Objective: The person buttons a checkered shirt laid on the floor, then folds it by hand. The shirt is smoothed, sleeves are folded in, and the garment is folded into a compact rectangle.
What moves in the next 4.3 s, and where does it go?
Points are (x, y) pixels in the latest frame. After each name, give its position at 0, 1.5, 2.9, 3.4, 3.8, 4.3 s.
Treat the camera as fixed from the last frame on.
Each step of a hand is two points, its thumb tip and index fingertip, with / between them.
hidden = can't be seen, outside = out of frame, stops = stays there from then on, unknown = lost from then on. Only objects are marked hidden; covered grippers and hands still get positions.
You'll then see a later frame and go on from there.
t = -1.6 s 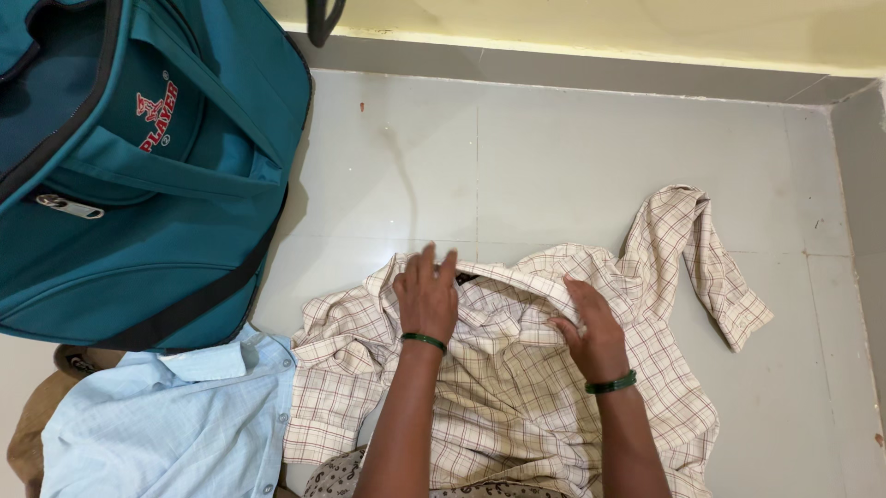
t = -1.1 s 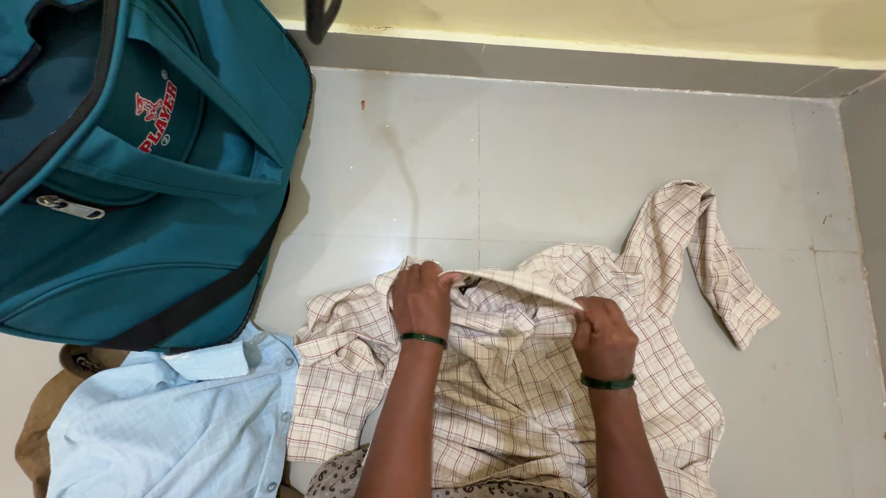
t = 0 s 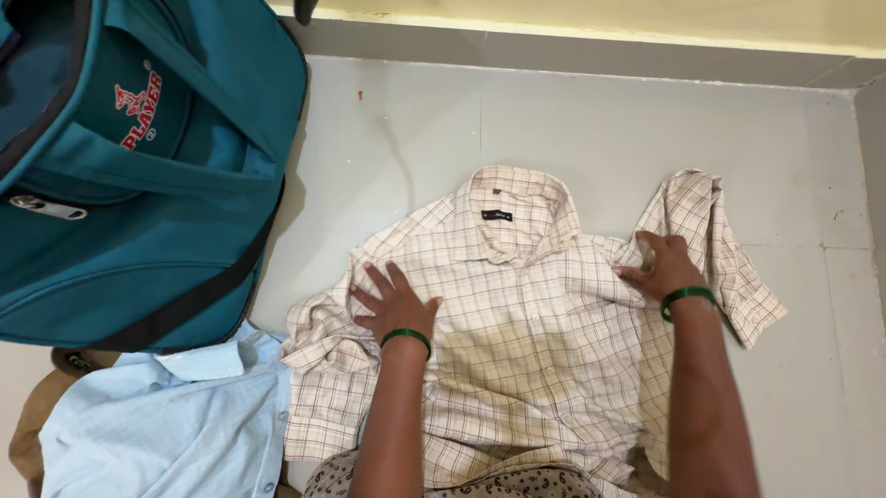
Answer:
cream checkered shirt: (526, 339) (523, 315) (521, 291) (527, 275) (532, 275) (536, 279)
left hand: (439, 300)/(388, 264) (490, 353)/(489, 285) (513, 331)/(481, 270) (463, 322)/(417, 272) (459, 337)/(408, 268) (459, 323)/(427, 280)
right hand: (623, 271)/(646, 242) (509, 194)/(504, 188) (505, 208)/(531, 181) (531, 144)/(550, 152) (601, 276)/(635, 246) (601, 270)/(633, 241)

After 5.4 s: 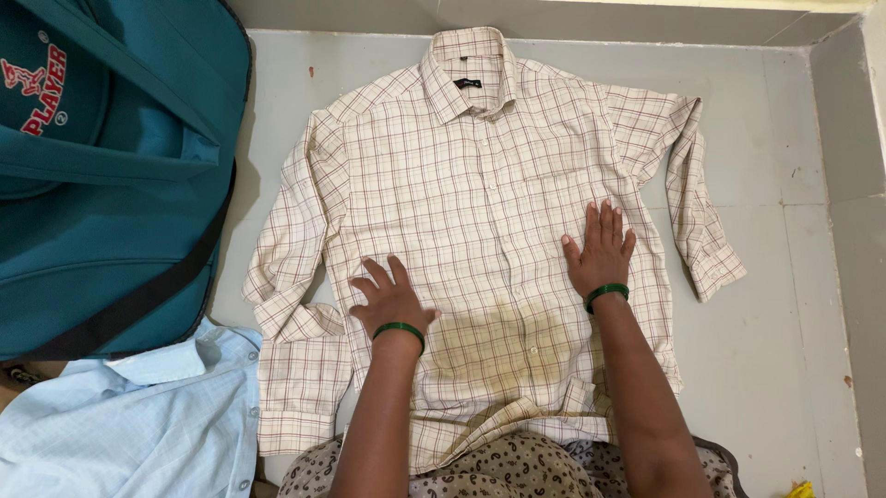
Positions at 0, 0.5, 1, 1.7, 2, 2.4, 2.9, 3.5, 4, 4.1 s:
cream checkered shirt: (496, 242) (496, 242) (496, 242) (496, 242) (496, 242) (495, 246) (488, 232) (468, 302) (469, 398) (466, 410)
left hand: (438, 314)/(387, 257) (430, 302)/(374, 250) (437, 317)/(375, 251) (436, 327)/(377, 250) (436, 333)/(378, 250) (414, 279)/(351, 235) (397, 267)/(348, 239) (421, 372)/(413, 359) (495, 403)/(516, 360) (501, 433)/(493, 361)

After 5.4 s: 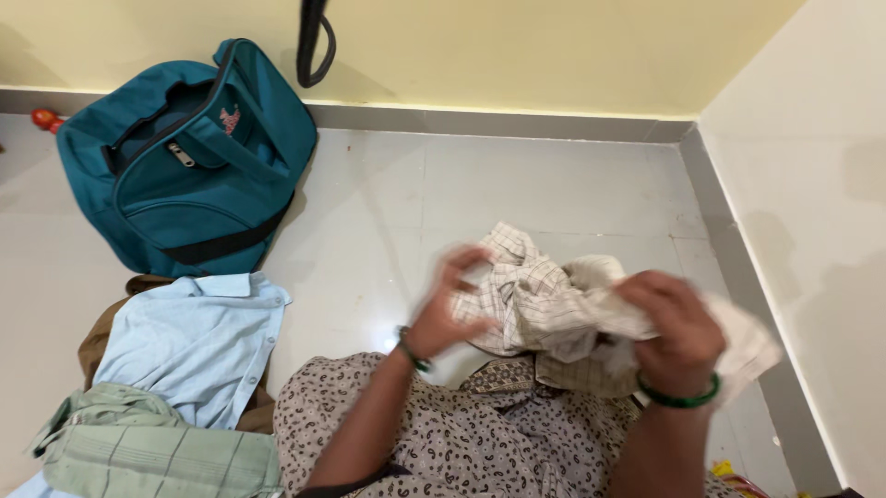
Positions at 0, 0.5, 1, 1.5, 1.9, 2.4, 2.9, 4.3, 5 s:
cream checkered shirt: (568, 311) (607, 392) (547, 300) (462, 105) (488, 191) (472, 230) (485, 239) (481, 247) (478, 252)
left hand: (499, 324)/(483, 251) (453, 390)/(475, 364) (355, 201)/(401, 217) (218, 149)/(244, 110) (333, 281)/(327, 278) (347, 283)/(325, 284) (348, 314)/(324, 288) (401, 323)/(369, 301) (398, 333)/(365, 317)
right hand: (606, 298)/(620, 280) (755, 394)/(789, 361) (754, 252)/(759, 243) outside (635, 310)/(624, 296) (623, 323)/(620, 315) (653, 352)/(638, 335) (642, 348)/(661, 351) (617, 371)/(649, 354)

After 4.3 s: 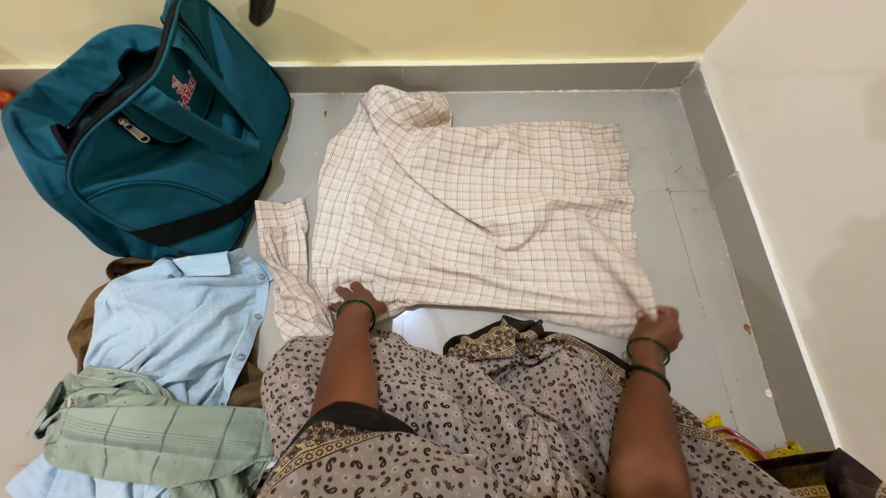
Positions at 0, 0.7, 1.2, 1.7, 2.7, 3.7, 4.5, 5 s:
left hand: (386, 305)/(352, 285) (383, 316)/(347, 302) (378, 271)/(353, 244) (383, 280)/(347, 245) unknown
right hand: (637, 310)/(656, 312) (613, 336)/(645, 316) (634, 271)/(651, 276) (649, 267)/(662, 275) (632, 304)/(633, 302) (610, 315)/(658, 319) (612, 316)/(660, 308) (521, 250)/(542, 224)

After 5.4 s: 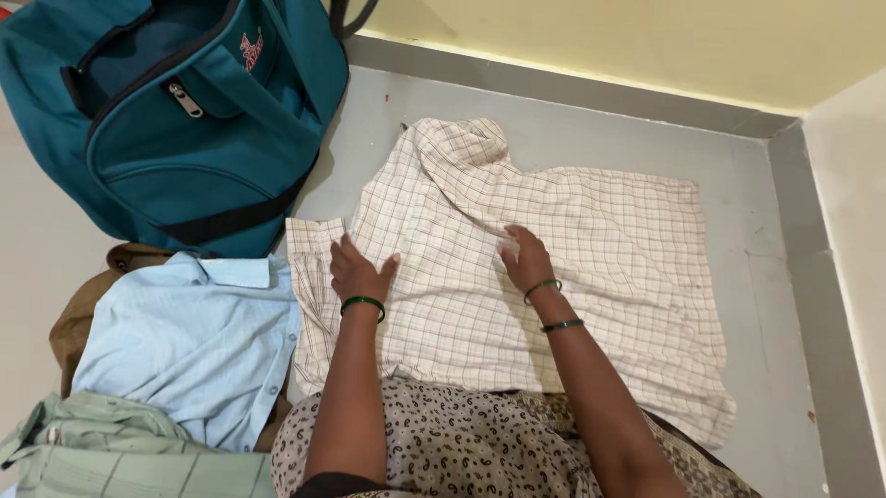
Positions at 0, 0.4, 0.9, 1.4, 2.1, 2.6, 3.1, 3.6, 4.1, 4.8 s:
cream checkered shirt: (523, 277) (522, 280) (515, 268) (516, 272) (492, 254) (498, 255) (505, 247) (488, 227) (497, 247) (520, 267)
left hand: (398, 262)/(344, 236) (389, 269)/(353, 246) (392, 263)/(341, 232) (377, 275)/(357, 235) (363, 239)/(352, 247) (382, 246)/(341, 241) (387, 269)/(360, 283) (373, 256)/(338, 259) (336, 290)/(317, 282) (424, 243)/(404, 220)
right hand: (501, 251)/(507, 229) (485, 137)/(495, 121) (451, 249)/(447, 259) (449, 125)/(464, 110) (449, 48)/(462, 18) (427, 183)/(430, 165) (410, 156)/(426, 130) (393, 165)/(407, 133) (379, 289)/(402, 246) (460, 299)/(461, 276)

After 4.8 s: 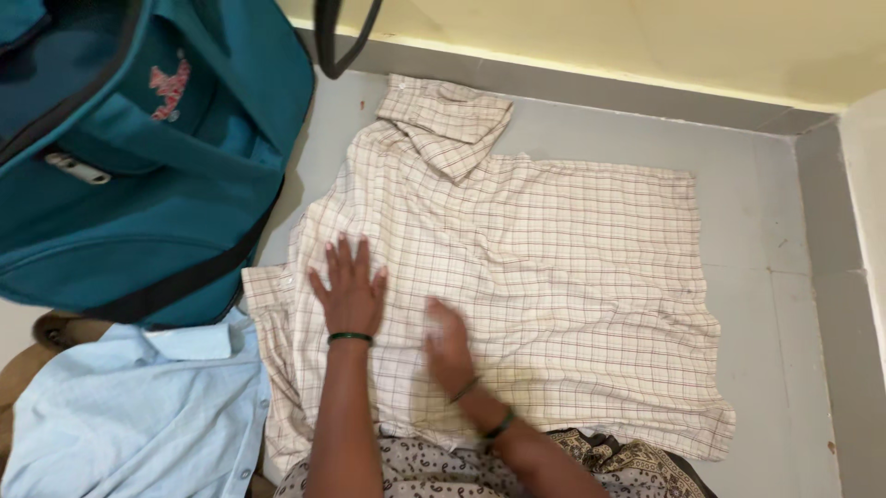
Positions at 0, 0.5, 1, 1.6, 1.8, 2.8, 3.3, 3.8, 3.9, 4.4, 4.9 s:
cream checkered shirt: (498, 290) (496, 282) (496, 278) (488, 283) (489, 282) (490, 271) (490, 272) (488, 281) stops
left hand: (384, 268)/(360, 238) (383, 265)/(348, 241) (395, 260)/(357, 239) (423, 300)/(373, 259) (425, 303)/(373, 259) (424, 306)/(372, 262) (418, 342)/(378, 339) (420, 349)/(377, 338) (420, 347)/(374, 332) (487, 407)/(483, 403) (503, 440)/(477, 426)
right hand: (430, 329)/(430, 303) (635, 214)/(660, 195) (651, 196)/(676, 179) (695, 272)/(713, 281) (696, 271)/(712, 278) (717, 355)/(725, 360) (704, 385)/(727, 393) (717, 405)/(723, 407) (714, 421)/(718, 405) (731, 412)/(729, 385) (754, 409)/(741, 397)

